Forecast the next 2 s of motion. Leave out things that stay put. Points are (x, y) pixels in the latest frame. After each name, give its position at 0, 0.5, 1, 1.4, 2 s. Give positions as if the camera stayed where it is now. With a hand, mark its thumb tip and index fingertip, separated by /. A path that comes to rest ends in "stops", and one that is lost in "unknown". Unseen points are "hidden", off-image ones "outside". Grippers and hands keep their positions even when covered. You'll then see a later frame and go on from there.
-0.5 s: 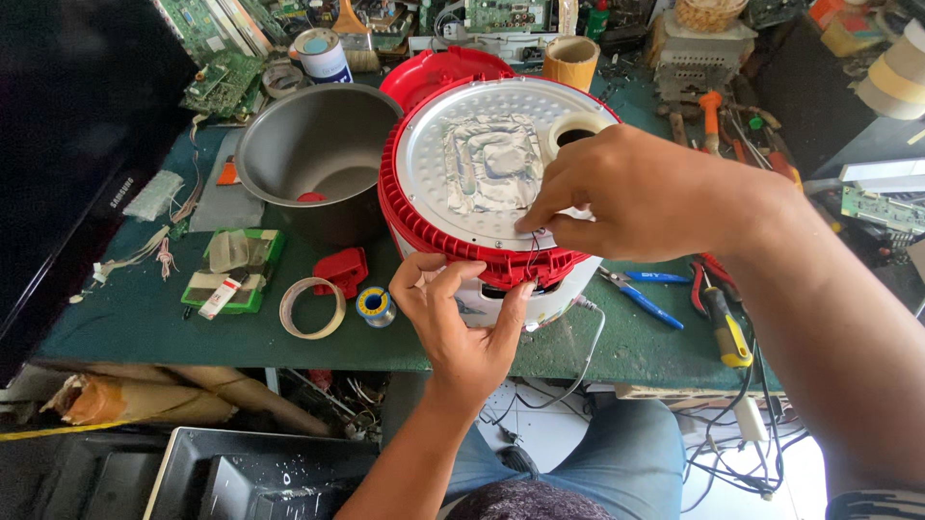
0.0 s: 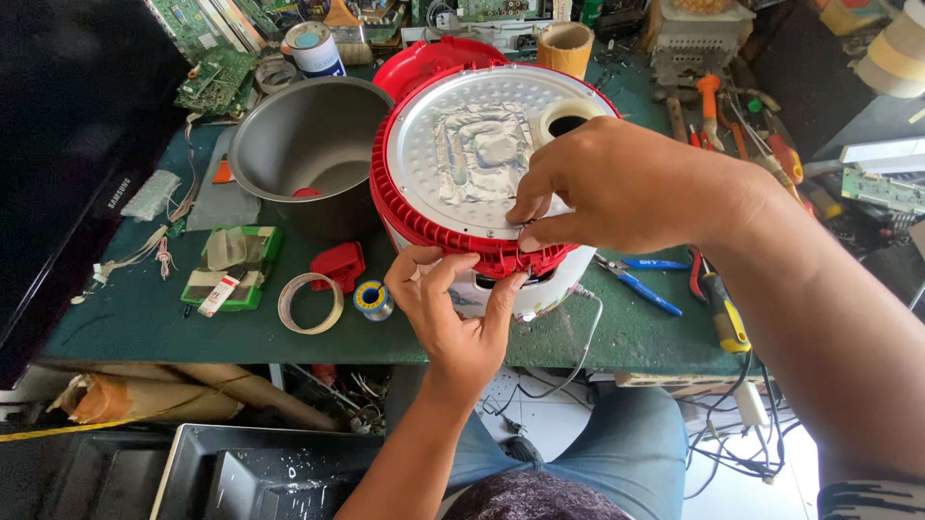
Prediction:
thin black rice cooker wires: (525, 235) (525, 237) (523, 230) (542, 229) (542, 229)
left hand: (520, 274)/(474, 259) (520, 278)/(488, 269) (528, 281)/(528, 263) (536, 275)/(538, 258) (529, 289)/(547, 263)
right hand: (525, 236)/(518, 224) (533, 245)/(517, 222) (527, 245)/(519, 210) (560, 241)/(549, 202) (532, 288)/(548, 279)

